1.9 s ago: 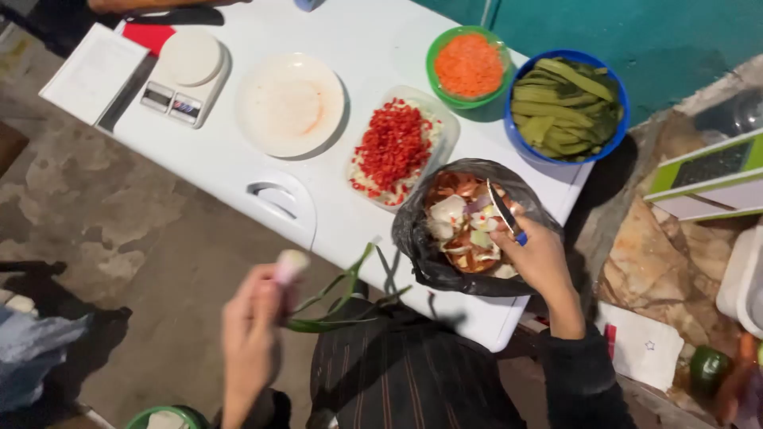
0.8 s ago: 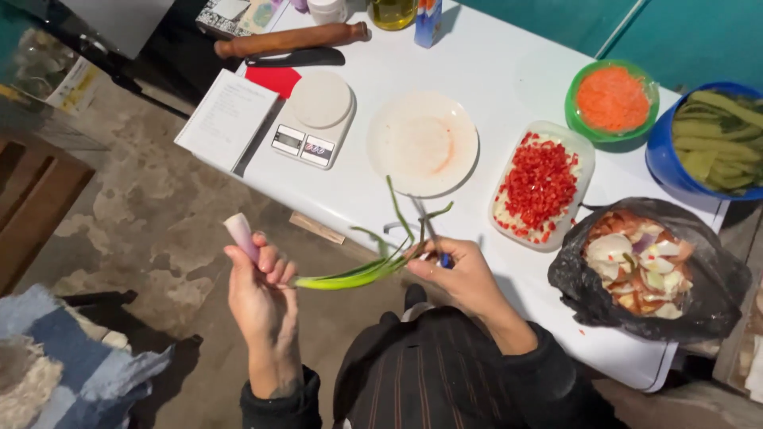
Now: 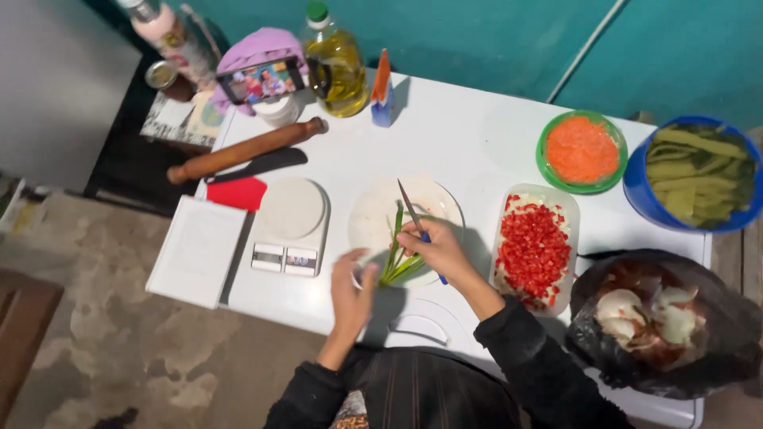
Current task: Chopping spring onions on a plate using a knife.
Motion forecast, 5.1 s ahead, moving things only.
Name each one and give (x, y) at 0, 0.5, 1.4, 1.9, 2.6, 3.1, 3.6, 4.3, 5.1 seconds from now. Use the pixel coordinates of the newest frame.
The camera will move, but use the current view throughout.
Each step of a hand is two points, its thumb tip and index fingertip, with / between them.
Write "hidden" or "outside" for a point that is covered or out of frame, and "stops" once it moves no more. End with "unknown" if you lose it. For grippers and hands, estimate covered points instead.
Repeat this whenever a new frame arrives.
spring onion with purple bulb: (389, 276) (399, 266) (403, 269) (387, 267) (400, 232) (421, 255) (362, 219) (378, 227) (392, 216)
small blue-handled knife: (422, 230) (427, 212) (457, 177) (507, 226) (453, 256) (470, 260) (452, 254) (462, 256) (457, 258)
left hand: (373, 265)/(358, 250) (400, 249)/(401, 246) (404, 260)/(406, 255) (382, 238)/(388, 236) (341, 212)/(349, 217) (424, 275)/(418, 237) (375, 220)/(371, 202) (427, 248)/(428, 232) (431, 243)/(440, 233)
right hand: (400, 236)/(399, 234) (404, 219)/(403, 217) (432, 180)/(435, 182) (523, 185)/(512, 191) (422, 280)/(425, 261) (449, 286)/(458, 266) (448, 262)/(461, 257) (456, 268)/(464, 255) (458, 276)/(459, 251)

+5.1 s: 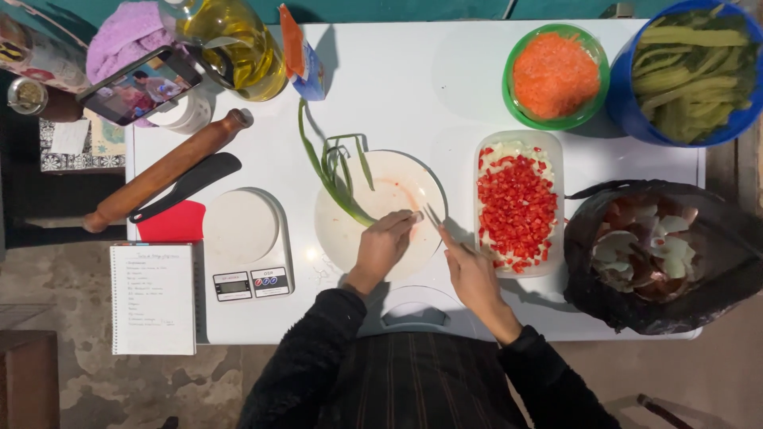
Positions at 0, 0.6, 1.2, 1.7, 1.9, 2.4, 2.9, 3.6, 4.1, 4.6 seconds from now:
small blue-handled knife: (442, 232) (433, 228) (434, 228) (436, 233) (436, 230) (438, 234) (428, 228) (436, 231) (424, 225) (432, 231)
left hand: (408, 226)/(415, 214) (402, 226)/(412, 217) (399, 229)/(410, 219) (399, 229)/(408, 222) (398, 231)/(408, 221) (399, 232)/(407, 223) stops
right hand: (448, 252)/(443, 225) (447, 249)/(433, 225) (447, 252)/(433, 226) (454, 252)/(436, 229) (449, 253)/(433, 230) (452, 253)/(437, 229) (445, 251)/(427, 228) stops

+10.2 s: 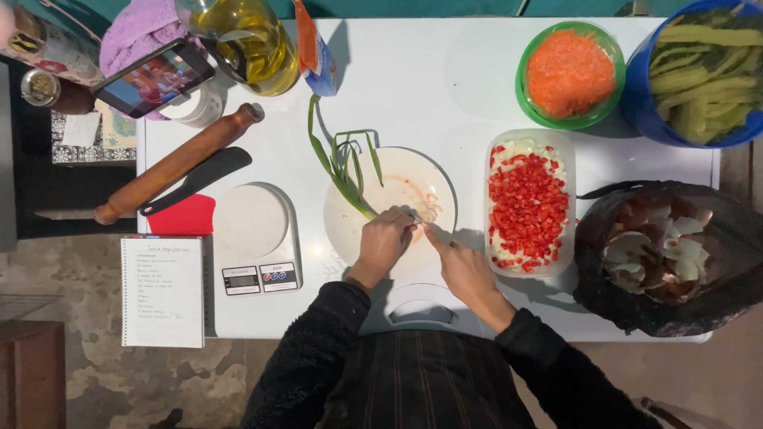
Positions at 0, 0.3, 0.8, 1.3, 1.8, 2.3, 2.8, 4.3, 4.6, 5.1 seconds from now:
small blue-handled knife: (429, 229) (443, 236) (425, 228) (427, 233) (432, 234) (436, 235) (428, 233) (423, 230) (427, 236) (435, 238)

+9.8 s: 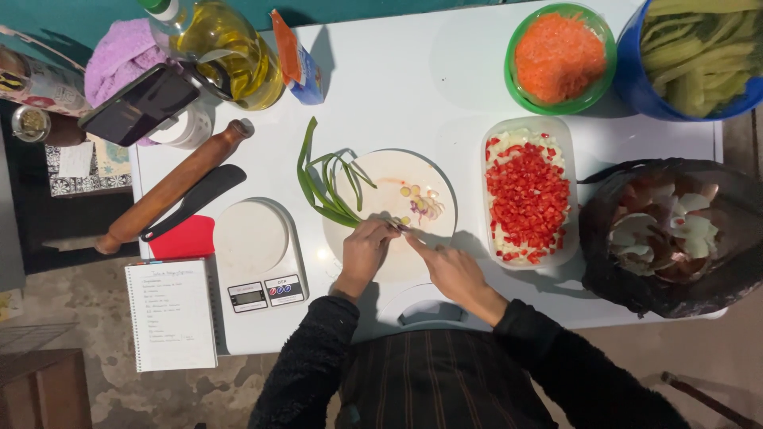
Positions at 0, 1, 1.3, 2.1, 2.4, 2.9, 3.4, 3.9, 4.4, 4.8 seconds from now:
small blue-handled knife: (416, 237) (414, 239) (424, 240) (412, 238) (411, 238) (410, 238) (411, 239) (412, 239) (427, 217) (427, 236)
left hand: (392, 234)/(394, 231) (395, 233)/(394, 233) (395, 234)/(391, 232) (383, 236)/(387, 232) (383, 234)/(387, 231) (384, 236)/(387, 233) (386, 234)/(385, 232) (385, 236)/(387, 235) (377, 237)/(386, 232) (393, 228)/(399, 222)
right hand: (433, 258)/(411, 230) (427, 258)/(405, 230) (445, 268)/(420, 239) (428, 263)/(404, 235) (425, 262)/(401, 231) (424, 262)/(402, 234) (427, 264)/(405, 234) (431, 263)/(407, 236) (441, 240)/(422, 213) (441, 260)/(424, 230)

